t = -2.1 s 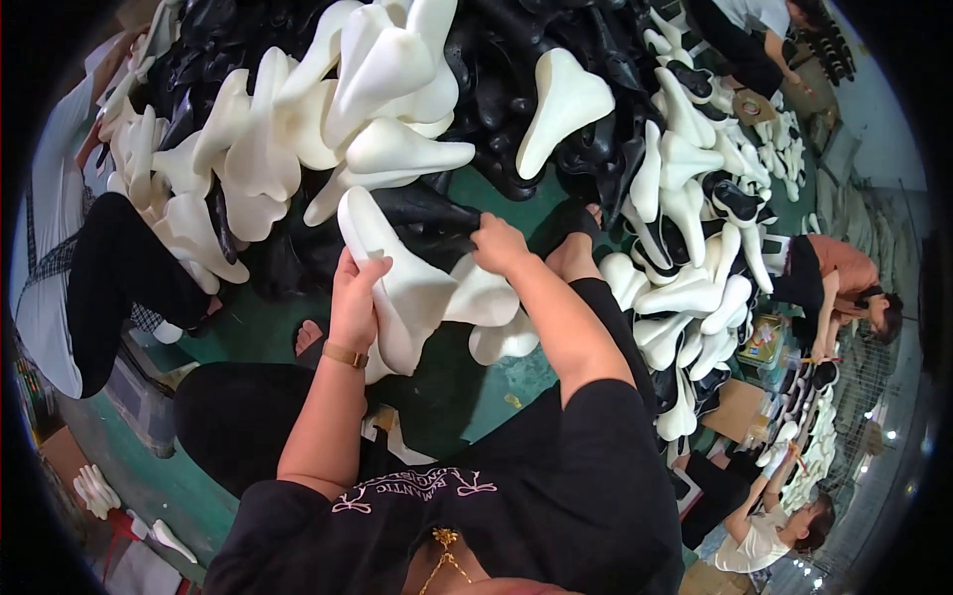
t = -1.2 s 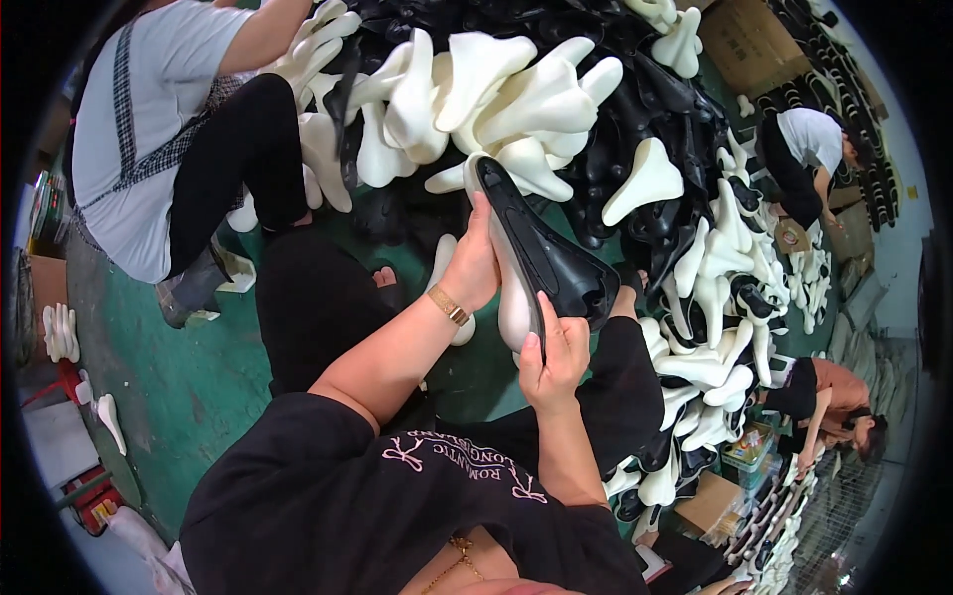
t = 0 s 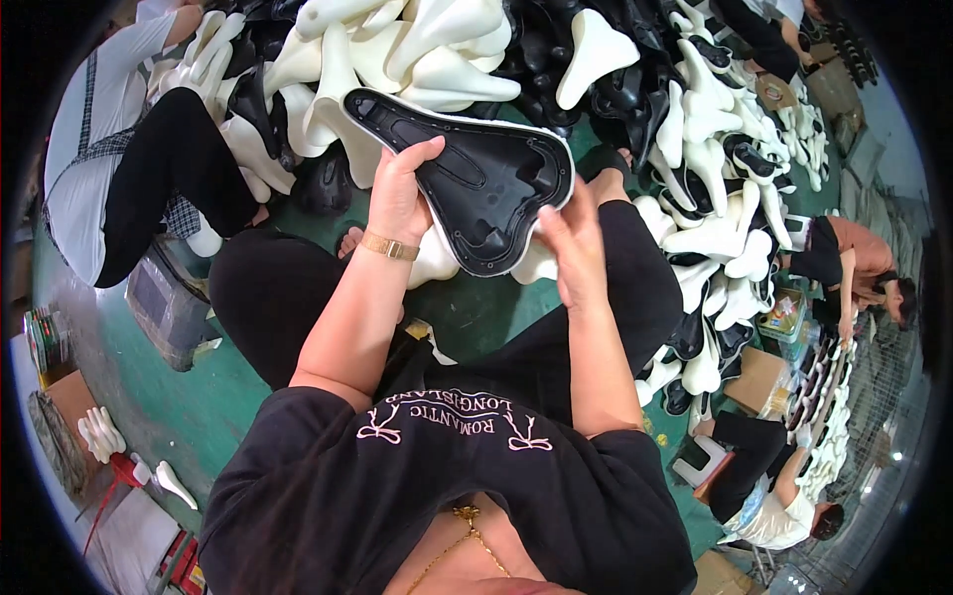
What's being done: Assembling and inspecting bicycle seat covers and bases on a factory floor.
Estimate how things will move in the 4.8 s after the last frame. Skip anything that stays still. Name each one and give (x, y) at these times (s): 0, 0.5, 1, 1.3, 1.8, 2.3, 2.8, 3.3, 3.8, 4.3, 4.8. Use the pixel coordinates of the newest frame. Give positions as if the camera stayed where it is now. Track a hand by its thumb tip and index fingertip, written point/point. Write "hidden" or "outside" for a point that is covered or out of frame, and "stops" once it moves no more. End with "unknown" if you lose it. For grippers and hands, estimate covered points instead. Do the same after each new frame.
white foam saddle pad: (465, 176) (684, 98) hidden hidden hidden hidden hidden hidden hidden hidden hidden
black plastic saddle base: (474, 178) (729, 118) hidden hidden hidden hidden hidden hidden hidden hidden hidden
white foam saddle pad: (432, 260) (432, 260) (431, 240) (427, 254) (458, 225) (456, 249) (454, 190) (456, 207) (458, 214) (473, 177) (469, 187)
black plastic saddle base: hidden (468, 129) (467, 123) (497, 120) (575, 183) (557, 185) (551, 174) (467, 163) (480, 167) (485, 174) (475, 182)
left hand: (441, 143)/(434, 119) (405, 148)/(398, 145) (423, 183)/(413, 178) (429, 233)/(393, 225) (482, 164)/(517, 183) (445, 194)/(505, 191) (433, 135)/(440, 138) (409, 131)/(456, 128) (421, 136)/(470, 137) (441, 146)/(450, 135) (433, 136)/(442, 125)
right hand: (541, 209)/(556, 179) (715, 149)/(702, 141) (514, 148)/(526, 143) (540, 148)/(543, 137) (623, 161)/(608, 126) (609, 215)/(584, 183) (597, 234)/(597, 192) (494, 249)/(497, 205) (468, 247)/(472, 204) (445, 259)/(452, 209) (518, 220)/(571, 176)

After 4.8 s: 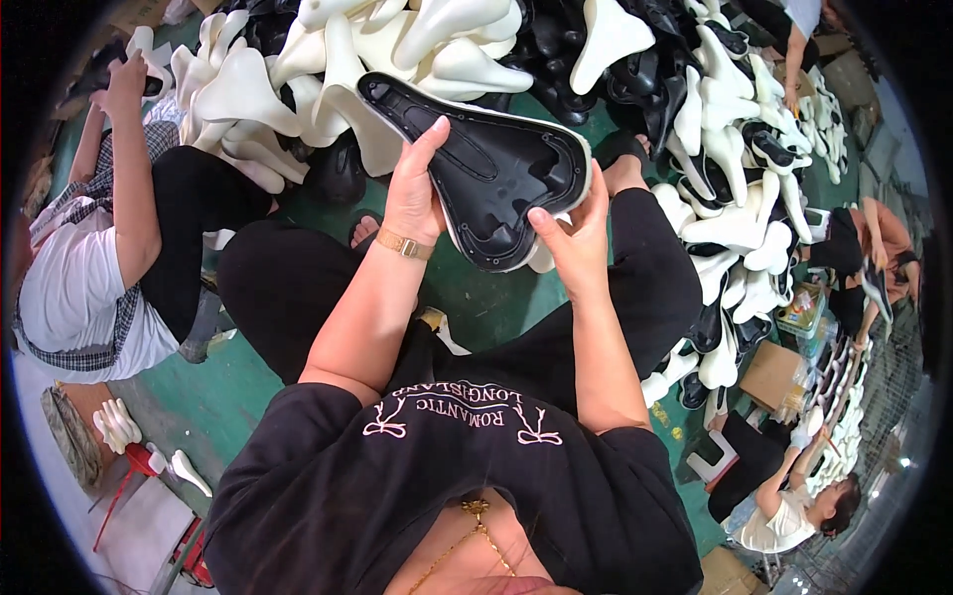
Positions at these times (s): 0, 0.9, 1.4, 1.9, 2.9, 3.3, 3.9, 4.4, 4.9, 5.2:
white foam saddle pad: (484, 176) (520, 185) (518, 186) (505, 174) (504, 159) (475, 195) (483, 194) (490, 191) (491, 183) (498, 184)
black plastic saddle base: (488, 171) (523, 182) (522, 183) (508, 171) (513, 165) (513, 175) (521, 174) (518, 175) (506, 177) (507, 181)
left hand: (446, 123)/(456, 112) (505, 169)/(511, 149) (520, 177)/(522, 160) (508, 182)/(502, 147) (475, 141)/(487, 136) (461, 138)/(486, 156) (467, 139)/(500, 140) (466, 139)/(504, 143) (465, 140)/(503, 150) (491, 174)/(495, 156)
right hand: (535, 210)/(590, 165) (570, 201)/(621, 170) (574, 208)/(619, 177) (570, 193)/(611, 182) (586, 187)/(566, 185) (582, 180)/(554, 187) (602, 169)/(587, 187) (596, 166)/(584, 192) (584, 167)/(578, 191) (586, 171)/(599, 177)

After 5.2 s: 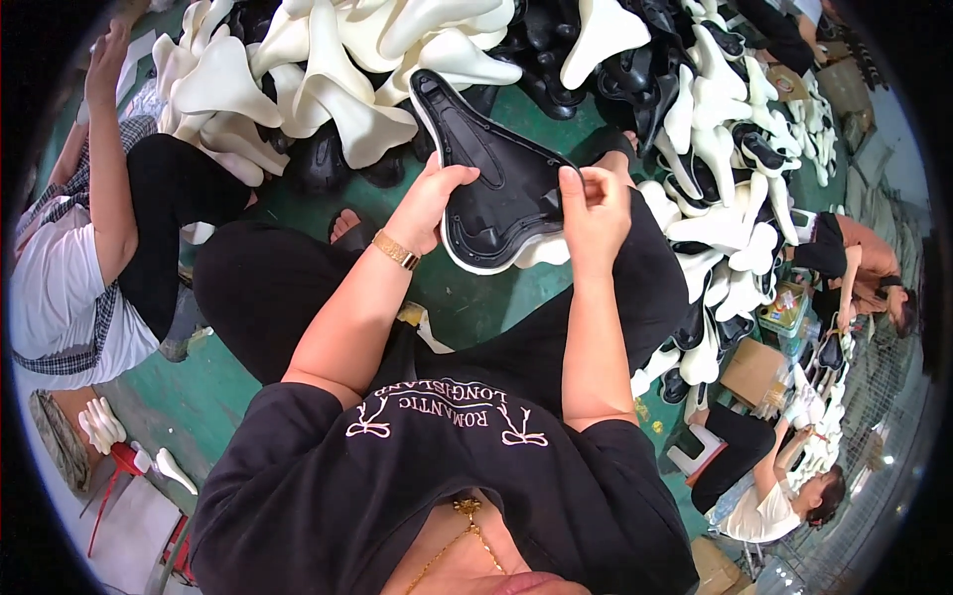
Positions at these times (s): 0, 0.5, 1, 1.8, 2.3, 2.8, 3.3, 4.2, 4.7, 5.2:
white foam saddle pad: (479, 181) (481, 175) (499, 212) (503, 219) (501, 211) (510, 216) (753, 117) hidden hidden hidden
black plastic saddle base: (488, 178) (487, 171) (508, 208) (512, 214) (513, 204) (520, 213) (768, 132) hidden hidden hidden
white foam saddle pad: (535, 167) (535, 167) (535, 167) (535, 167) (535, 167) (535, 167) (535, 167) (468, 180) (478, 162) (478, 166)
white foam saddle pad: (603, 33) (603, 33) (603, 33) (603, 33) (603, 33) (603, 33) (603, 33) (603, 33) (603, 33) (582, 24)
left hand: (472, 171)/(476, 152) (468, 183)/(468, 146) (437, 112)/(443, 103) (388, 98)/(440, 117) (380, 88)/(447, 98) (458, 121)/(466, 113) (484, 154)/(481, 151) (441, 172)/(435, 170) (441, 137)/(455, 143) (436, 136)/(460, 152)
right hand: (571, 169)/(583, 175) (563, 183)/(547, 165) (584, 216)/(562, 207) (590, 228)/(571, 207) (591, 225)/(576, 205) (589, 224)/(572, 211) (774, 177)/(750, 165) (519, 148)/(510, 146) (554, 103)/(550, 95) (596, 57)/(605, 60)

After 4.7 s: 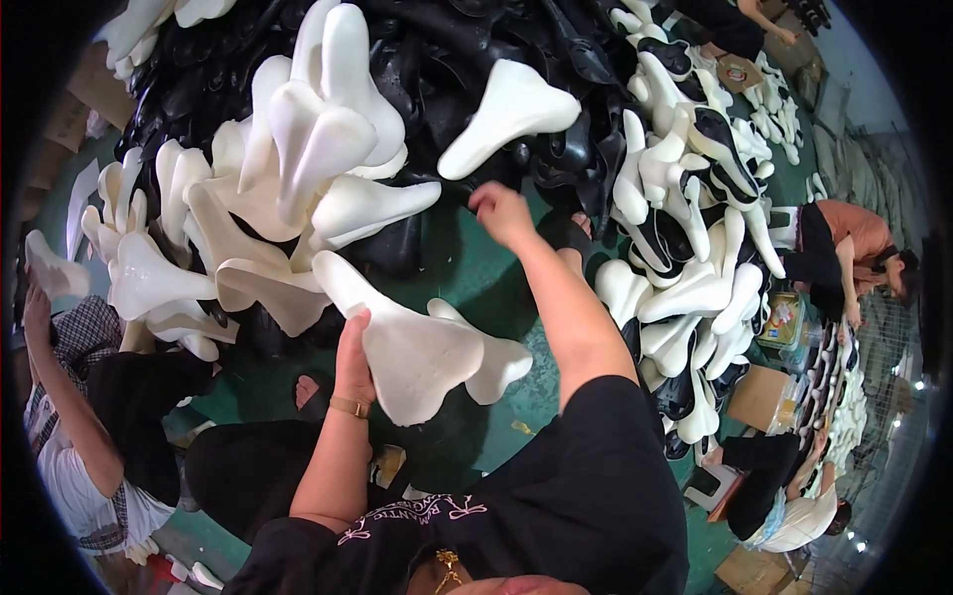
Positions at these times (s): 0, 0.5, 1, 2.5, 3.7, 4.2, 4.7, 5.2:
white foam saddle pad: (405, 345) (406, 349) (372, 353) (392, 473) (377, 471) (381, 462) (401, 452) (413, 459)
black plastic saddle base: hidden hidden hidden (584, 362) (423, 439) (410, 438) (416, 419) (427, 432)
white foam saddle pad: (511, 113) (500, 106) (427, 323) stops
left hand: (366, 313)/(386, 302) (360, 311)/(393, 313) (390, 340)/(386, 320) (320, 369)/(397, 353) (341, 367)/(400, 362) (393, 408)/(394, 374) (378, 389)/(384, 363) (327, 341)/(333, 323)
right hand: (492, 209)/(485, 201) (529, 136)/(543, 132) (512, 302)/(516, 299) (631, 395)/(640, 371) (493, 442)/(489, 428) (474, 427)/(467, 419) (506, 419)/(530, 382) (492, 438)/(486, 391)

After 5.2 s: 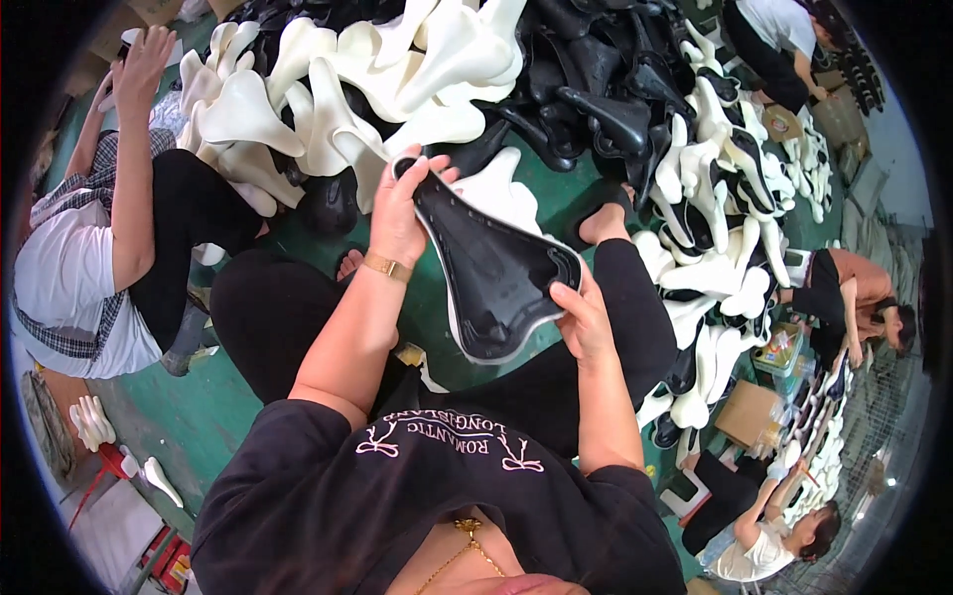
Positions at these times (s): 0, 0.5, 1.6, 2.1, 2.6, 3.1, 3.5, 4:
white foam saddle pad: (484, 275) (747, 139) hidden hidden hidden hidden hidden hidden
black plastic saddle base: (491, 271) (760, 128) hidden hidden hidden hidden hidden hidden
white foam saddle pad: (488, 186) (488, 186) (490, 177) (468, 206) (433, 254) (426, 282) (441, 272) (475, 265)
black plastic saddle base: (612, 118) (612, 118) (615, 114) (611, 130) (510, 250) (495, 247) (484, 249) (491, 245)
left hand: (433, 168)/(438, 161) (463, 208)/(459, 206) (473, 206)/(458, 194) (434, 169)/(440, 169) (426, 160)/(476, 174) (453, 169)/(491, 180) (476, 196)/(479, 188) (459, 187)/(466, 184)
right hand: (552, 279)/(547, 251) (719, 188)/(704, 184) (628, 133)/(620, 132) (656, 154)/(648, 152) (581, 261)/(583, 237) (564, 262)/(565, 240) (556, 261)/(556, 239) (562, 258)/(587, 227)

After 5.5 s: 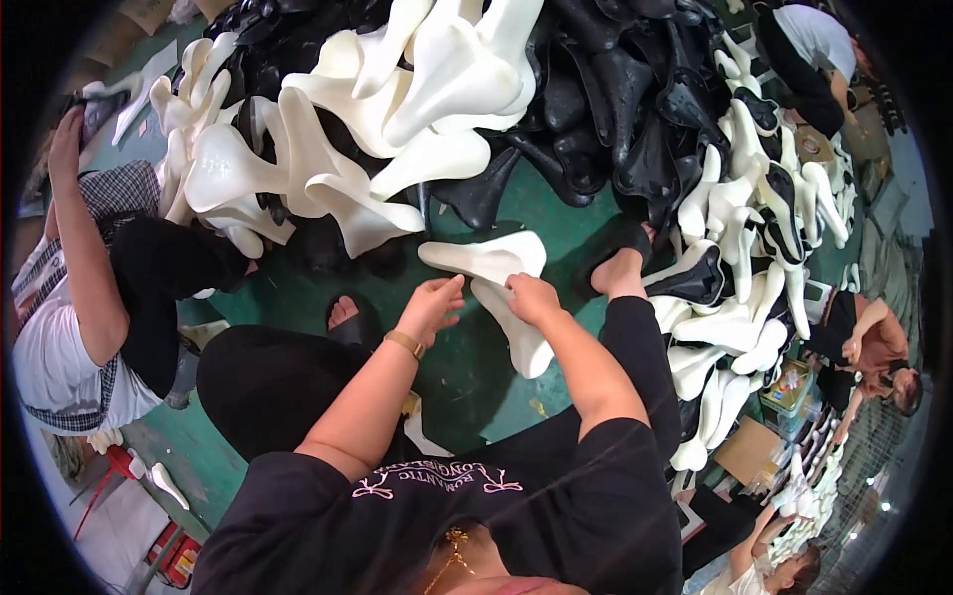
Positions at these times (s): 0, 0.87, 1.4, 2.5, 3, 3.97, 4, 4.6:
white foam saddle pad: (488, 257) (441, 276) (462, 310) (461, 330) (464, 320) hidden hidden hidden
black plastic saddle base: (479, 193) (533, 220) (521, 329) (474, 346) (474, 321) hidden hidden hidden
white foam saddle pad: (365, 214) (365, 214) (365, 214) (365, 214) (365, 214) (398, 208) (399, 205) (448, 274)
black plastic saddle base: (649, 171) (649, 171) (649, 171) (649, 171) (649, 171) (658, 167) (656, 169) (626, 244)
left hand: (459, 276)/(453, 280) (429, 244)/(423, 230) (389, 233)/(436, 219) (452, 291)/(442, 257) (452, 279)/(449, 248) (373, 198)/(359, 180) (380, 196)/(367, 179) (394, 187)/(430, 201)
right hand: (508, 303)/(508, 281) (548, 224)/(547, 225) (547, 390)/(554, 343) (438, 396)/(446, 360) (507, 356)/(508, 318) (655, 195)/(667, 202) (665, 191)/(682, 200) (661, 234)/(668, 233)

